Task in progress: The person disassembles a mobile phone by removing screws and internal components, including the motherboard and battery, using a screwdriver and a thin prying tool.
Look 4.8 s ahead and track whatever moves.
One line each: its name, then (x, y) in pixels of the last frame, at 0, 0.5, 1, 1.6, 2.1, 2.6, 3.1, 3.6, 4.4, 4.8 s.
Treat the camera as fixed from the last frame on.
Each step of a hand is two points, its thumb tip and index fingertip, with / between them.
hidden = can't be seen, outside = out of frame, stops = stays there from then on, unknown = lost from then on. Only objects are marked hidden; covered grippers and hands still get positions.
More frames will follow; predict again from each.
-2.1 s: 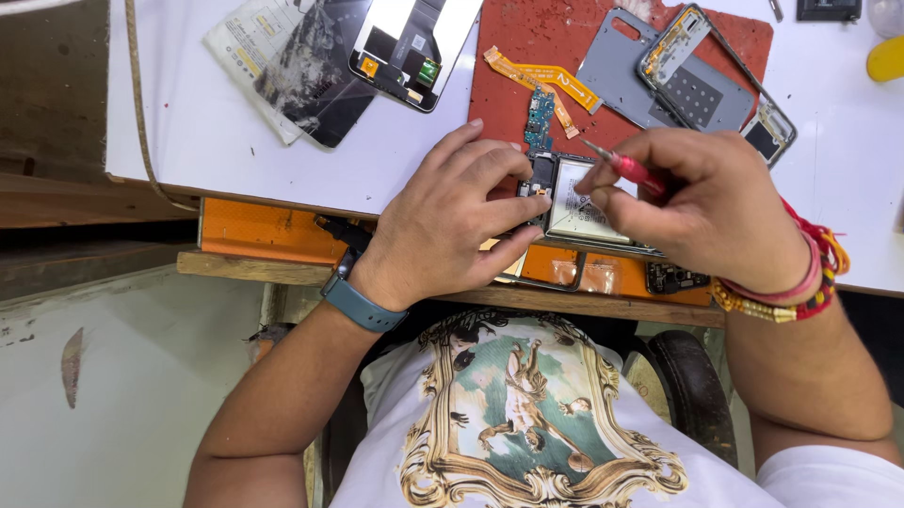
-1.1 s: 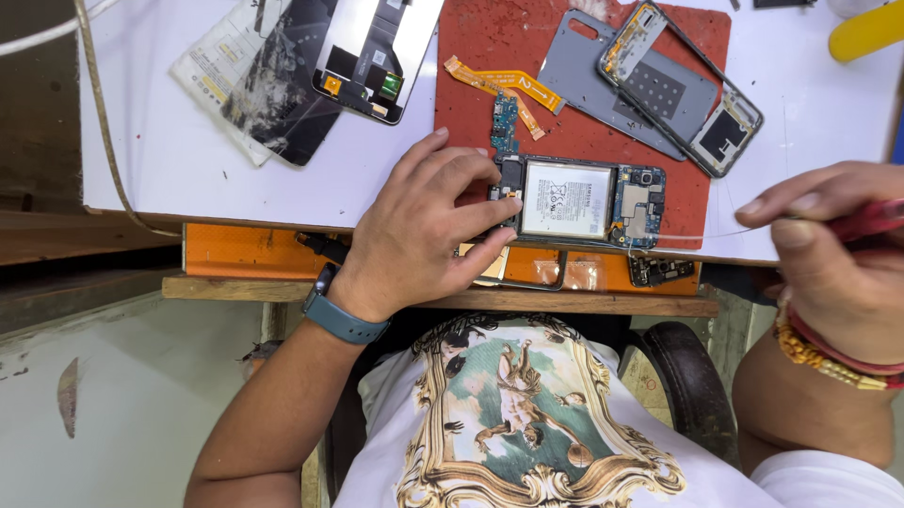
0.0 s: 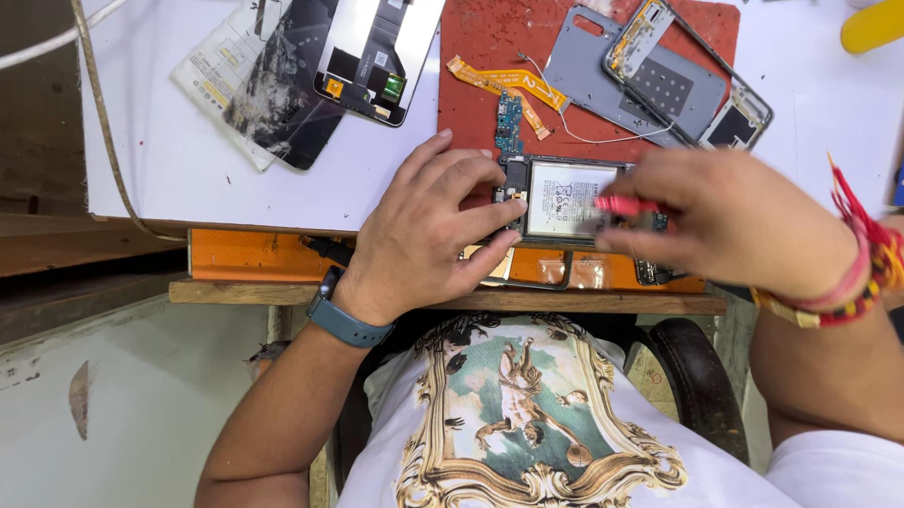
red precision screwdriver: (636, 207) (653, 246) (642, 244) (664, 233) (664, 232) (657, 238) (528, 255) (529, 239) (730, 215) (722, 217)
left hand: (511, 237)/(517, 209) (512, 249)/(517, 210) (511, 248)/(518, 212) (513, 251)/(517, 210) (511, 253)/(517, 211) (507, 254)/(512, 202) (504, 253)/(508, 207) (500, 253)/(510, 201) (502, 255)/(505, 249) (501, 256)/(499, 251)
right hand: (613, 243)/(614, 197) (640, 261)/(642, 237) (647, 259)/(631, 229) (642, 252)/(635, 228) (641, 250)/(634, 230) (615, 255)/(633, 224) (517, 260)/(520, 239) (516, 246)/(529, 228) (688, 196)/(697, 214) (681, 196)/(690, 211)

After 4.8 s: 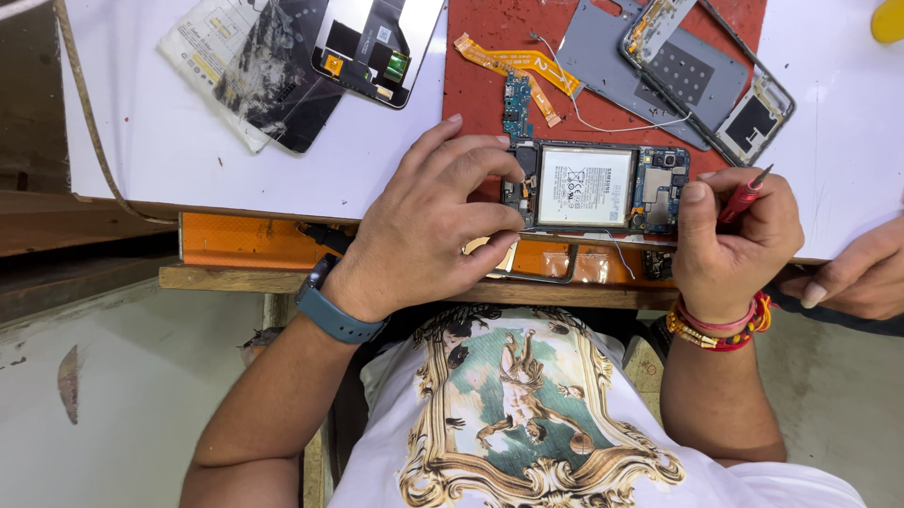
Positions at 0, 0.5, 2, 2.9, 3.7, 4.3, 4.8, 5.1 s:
red precision screwdriver: (739, 202) (725, 201) (704, 198) (693, 229) (695, 289) (597, 231) (556, 227) (587, 228)
blue-grey antenna cable: (590, 236) (590, 236) (590, 236) (590, 236) (590, 236) (568, 231) (552, 227) (543, 225)
left hand: (509, 237)/(507, 232) (517, 239)/(501, 241) (548, 233)/(545, 221) (552, 226)/(560, 187) (548, 260)/(522, 127) (514, 231)/(521, 108) (513, 231)/(526, 113) (515, 230)/(512, 101)
right hand: (697, 179)/(704, 195) (682, 181)/(693, 194) (662, 176)/(677, 190) (711, 238)/(703, 202) (688, 312)/(694, 284) (561, 230)/(572, 211) (554, 238)/(547, 208) (572, 232)/(567, 217)

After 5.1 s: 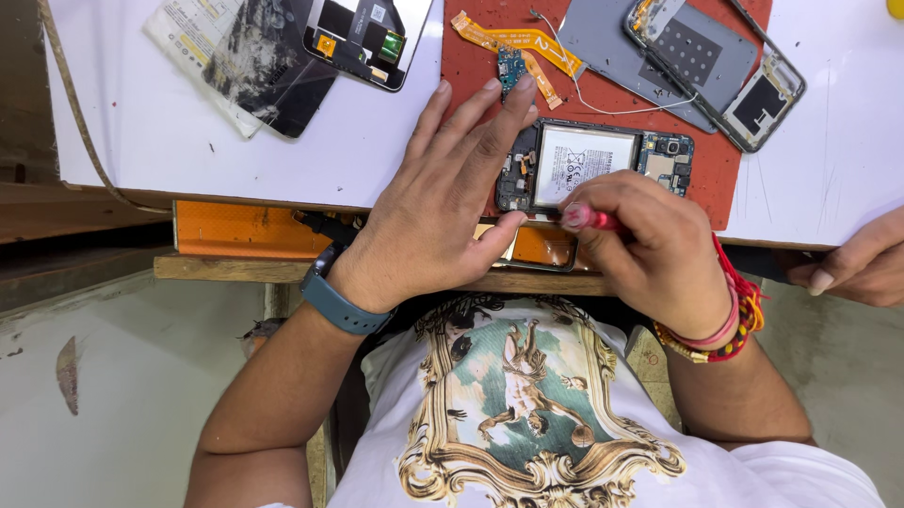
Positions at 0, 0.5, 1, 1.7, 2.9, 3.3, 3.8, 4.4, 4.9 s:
red precision screwdriver: (596, 219) (639, 203) (722, 174) (809, 163) (791, 134) (788, 138) (823, 154) (754, 237) (708, 210)
blue motherboard: (664, 164) (664, 164) (664, 164) (664, 164) (664, 164) (664, 164) (664, 164) (664, 164) (681, 171)
blue-grey antenna cable: (551, 216) (567, 214) (615, 214) (674, 164) (638, 78) stops
small sensor with copper flex tab: (524, 165) (524, 165) (524, 165) (524, 165) (528, 161) (496, 116) (503, 87) (505, 73) (505, 73)
left hand: (522, 220)/(520, 86) (522, 218)/(519, 85) (524, 217)/(519, 85) (524, 217)/(520, 85) (521, 178)/(520, 158) (490, 127)/(486, 113) (476, 125)/(487, 92) (517, 159)/(524, 118) (547, 218)/(539, 88)
right hand: (580, 223)/(575, 207) (594, 202)/(597, 201) (668, 189)/(666, 186) (745, 170)/(744, 160) (746, 116)/(741, 116) (745, 122)/(743, 121) (775, 139)/(753, 147) (691, 248)/(694, 222) (669, 237)/(674, 176)

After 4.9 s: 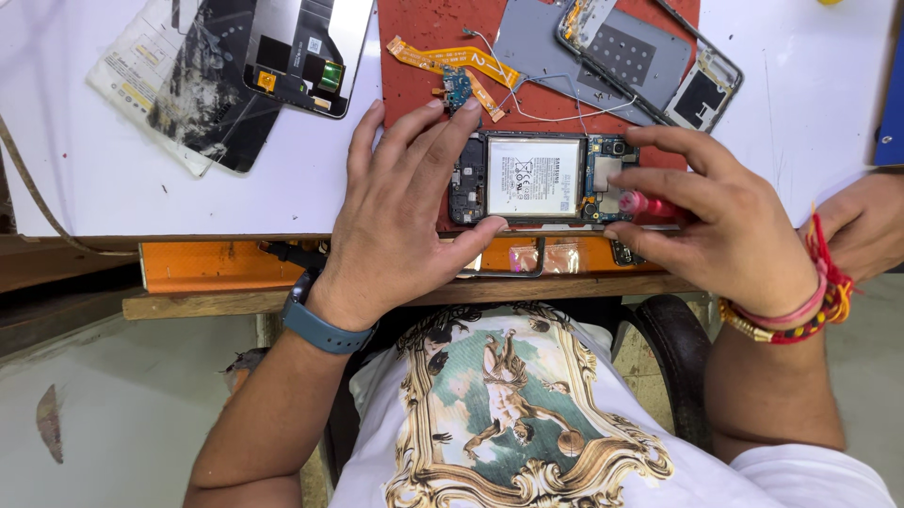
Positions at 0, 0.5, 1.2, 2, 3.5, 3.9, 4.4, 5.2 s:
red precision screwdriver: (653, 207) (667, 200) (770, 161) (633, 206) (752, 152) (660, 179) (563, 218) (662, 179)
phone chassis with battery: (542, 178) (542, 178) (542, 178) (542, 178) (662, 125) (585, 160) (482, 198) (434, 180)
blue motherboard: (607, 175) (611, 175) (642, 184) (517, 204) (513, 210) (513, 210) (554, 191) (603, 168)
small pink thermal pad: hidden hidden (591, 199) hidden hidden hidden hidden (492, 197)
left hand: (501, 229)/(474, 108) (501, 231)/(472, 109) (502, 241)/(481, 113) (503, 250)/(498, 172) (492, 242)/(498, 169) (517, 263)/(478, 110) (481, 259)/(467, 123) (440, 249)/(423, 107)
right hand: (621, 236)/(617, 178) (645, 206)/(633, 162) (704, 154)/(681, 156) (575, 204)/(554, 172) (658, 185)/(754, 66) (601, 219)/(657, 100) (526, 253)/(537, 135) (622, 193)/(643, 131)

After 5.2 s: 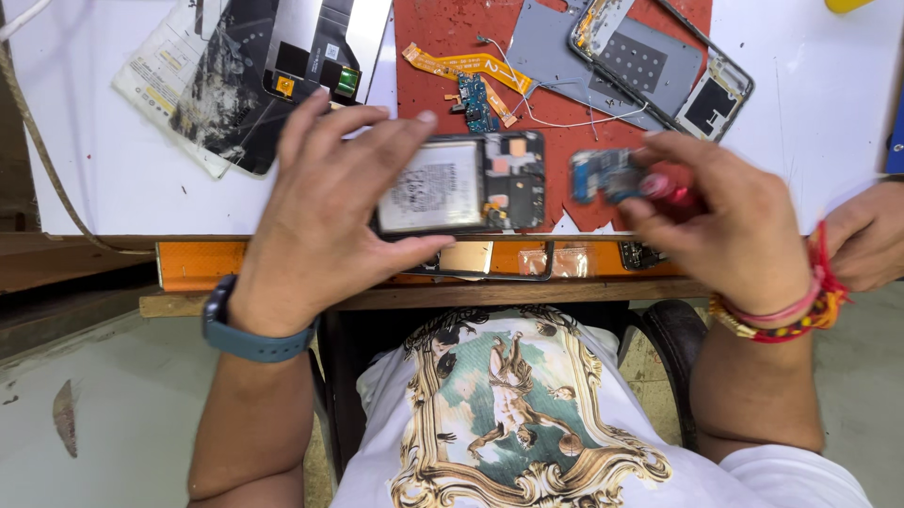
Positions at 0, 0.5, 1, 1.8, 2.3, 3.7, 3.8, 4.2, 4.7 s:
red precision screwdriver: (670, 188) (768, 224) (649, 244) (627, 245) (626, 254) (601, 254) (603, 255) (607, 254) (642, 269)
phone chassis with battery: (441, 183) (490, 185) stops
blue motherboard: (610, 175) (628, 146) stops
small pink thermal pad: (497, 202) (532, 203) (535, 193) (535, 193) (535, 193) (535, 193) (535, 193) (547, 189) (576, 186)
left hand: (445, 251)/(430, 111) (505, 264)/(506, 170) (505, 233)/(527, 223) (508, 236)/(521, 226) (509, 239)/(520, 229) (505, 237)/(521, 222) (507, 235)/(527, 206) (506, 247)/(530, 194) (505, 247)/(530, 192)
right hand: (629, 200)/(652, 138) (800, 192)/(711, 203) (593, 231)/(624, 231) (570, 231)/(600, 230) (570, 241)/(601, 238) (561, 229)/(583, 233) (559, 229)/(581, 233) (566, 227)/(586, 232) (597, 209)/(604, 192)

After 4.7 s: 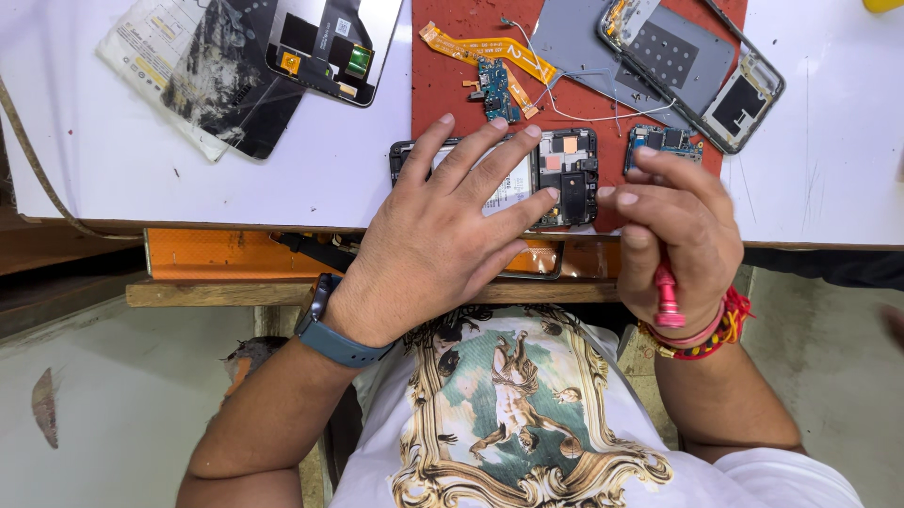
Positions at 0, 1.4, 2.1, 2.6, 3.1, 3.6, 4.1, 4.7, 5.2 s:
red precision screwdriver: (665, 279) (661, 163) (621, 105) (726, 225) (621, 235) (606, 237) (589, 243) (595, 251) (603, 254)
small pink thermal pad: (605, 193) hidden (577, 47) stops
left hand: (519, 249)/(550, 194) (518, 250)/(547, 166) (518, 252)/(544, 174) (515, 245)/(538, 182) stops
right hand: (621, 216)/(629, 199) (629, 115)/(635, 113) (621, 82)/(603, 58) (770, 181)/(690, 194) (574, 213)/(595, 211) (568, 211)/(585, 216) (552, 218)/(567, 220) stops

